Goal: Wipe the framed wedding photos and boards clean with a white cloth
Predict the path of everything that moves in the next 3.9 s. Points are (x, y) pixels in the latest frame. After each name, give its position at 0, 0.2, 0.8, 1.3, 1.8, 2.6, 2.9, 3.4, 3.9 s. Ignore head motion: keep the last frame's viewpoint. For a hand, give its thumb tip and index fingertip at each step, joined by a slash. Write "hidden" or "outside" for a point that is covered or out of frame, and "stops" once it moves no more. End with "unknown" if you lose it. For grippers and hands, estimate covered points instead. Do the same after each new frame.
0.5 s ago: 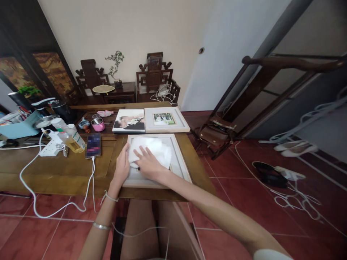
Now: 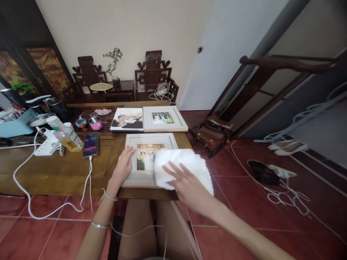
white cloth: (182, 170) (182, 155) (140, 141) (167, 136) (175, 139) (173, 139) (184, 161) (174, 138) (190, 177)
left hand: (129, 157)/(137, 150) (131, 159)/(140, 152) (130, 163)/(142, 161) (128, 163)/(139, 159) (128, 162)/(139, 155) (127, 161)/(139, 153) (128, 160)/(139, 151) (126, 161)/(138, 152) (128, 159)/(137, 148)
right hand: (181, 189)/(165, 185) (189, 174)/(173, 165) (136, 150)/(128, 146) (167, 145)/(157, 146) (179, 147)/(166, 146) (177, 147)/(164, 144) (191, 176)/(172, 171) (174, 150)/(163, 144) (194, 196)/(174, 189)

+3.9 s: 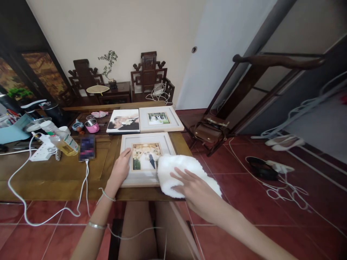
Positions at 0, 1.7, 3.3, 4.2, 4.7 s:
white cloth: (185, 177) (160, 138) hidden (147, 133) (164, 136)
right hand: (190, 197)/(170, 190) (153, 144)/(149, 143) unknown

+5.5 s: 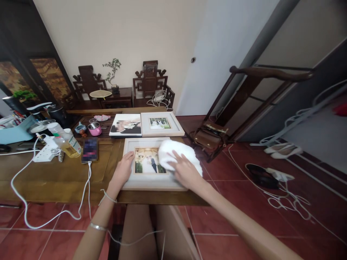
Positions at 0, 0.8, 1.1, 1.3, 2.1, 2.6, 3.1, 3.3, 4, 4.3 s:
white cloth: (179, 158) (171, 171) (164, 140) (166, 156) (155, 150) (165, 158) (150, 160) (152, 160) (160, 173) (181, 174)
left hand: (126, 166)/(136, 155) (127, 164)/(135, 153) (126, 165)/(135, 154) (127, 165)/(136, 153) (127, 165)/(136, 154) (128, 164)/(136, 153) (126, 160)/(130, 149) (127, 162)/(134, 152) (134, 160)/(134, 151) (130, 160)/(134, 151)
right hand: (179, 170)/(165, 162) (169, 187)/(153, 180) (161, 153)/(153, 148) (164, 169)/(153, 165) (151, 164)/(141, 160) (164, 172)/(150, 168) (148, 174)/(138, 173) (151, 174)/(139, 172) (157, 191)/(144, 187) (174, 193)/(161, 188)

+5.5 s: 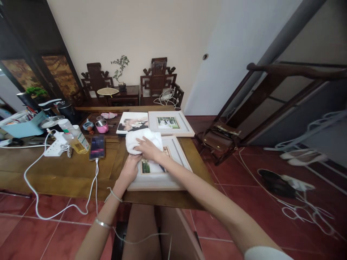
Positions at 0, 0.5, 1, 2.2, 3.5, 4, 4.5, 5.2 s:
white cloth: (144, 144) (185, 148) (189, 159) (166, 180) (197, 181) (191, 185) (184, 145) (189, 156)
right hand: (144, 152)/(135, 151) (190, 159)/(175, 157) (193, 174)/(176, 166) (159, 196)/(147, 190) (194, 199)/(181, 195) (186, 204)/(173, 200) (186, 156)/(173, 151) (191, 169)/(177, 161)

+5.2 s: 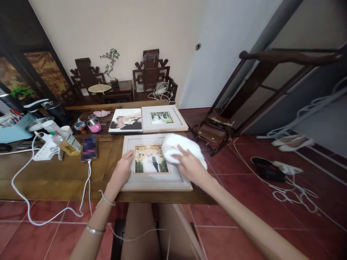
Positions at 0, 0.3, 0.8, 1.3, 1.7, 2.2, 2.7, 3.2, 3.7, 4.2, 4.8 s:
white cloth: (183, 151) (164, 137) (158, 138) (182, 168) (170, 141) (177, 179) (163, 140) (166, 174) (154, 152) (181, 149) (193, 175)
left hand: (126, 164)/(137, 153) (127, 166)/(138, 155) (127, 165)/(138, 152) (126, 164)/(136, 152) (126, 163)/(136, 152) (126, 163)/(135, 152) (128, 163)/(135, 152) (131, 161)/(136, 151) (132, 157)/(133, 147) (127, 164)/(136, 152) (127, 164)/(136, 151)
right hand: (184, 165)/(171, 157) (154, 144)/(149, 141) (154, 145)/(149, 145) (184, 184)/(168, 183) (165, 153)/(156, 148) (180, 196)/(162, 197) (158, 154)/(149, 150) (167, 190)/(150, 189) (147, 167)/(138, 164) (179, 161)/(166, 158) (197, 193)/(176, 189)

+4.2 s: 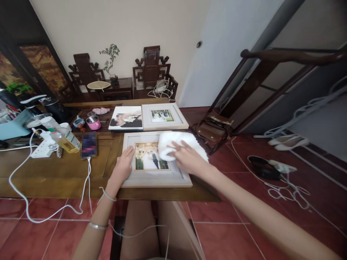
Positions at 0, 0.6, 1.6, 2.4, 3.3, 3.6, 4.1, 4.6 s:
white cloth: (181, 147) (193, 173) (176, 137) (167, 136) (177, 136) (186, 159) (157, 175) (188, 171)
right hand: (179, 159)/(166, 156) (197, 190)/(176, 187) (171, 145)/(163, 143) (161, 143)/(155, 142) (177, 148)/(166, 142) (189, 176)/(172, 171) (149, 191)/(139, 188) (189, 193)/(171, 186)

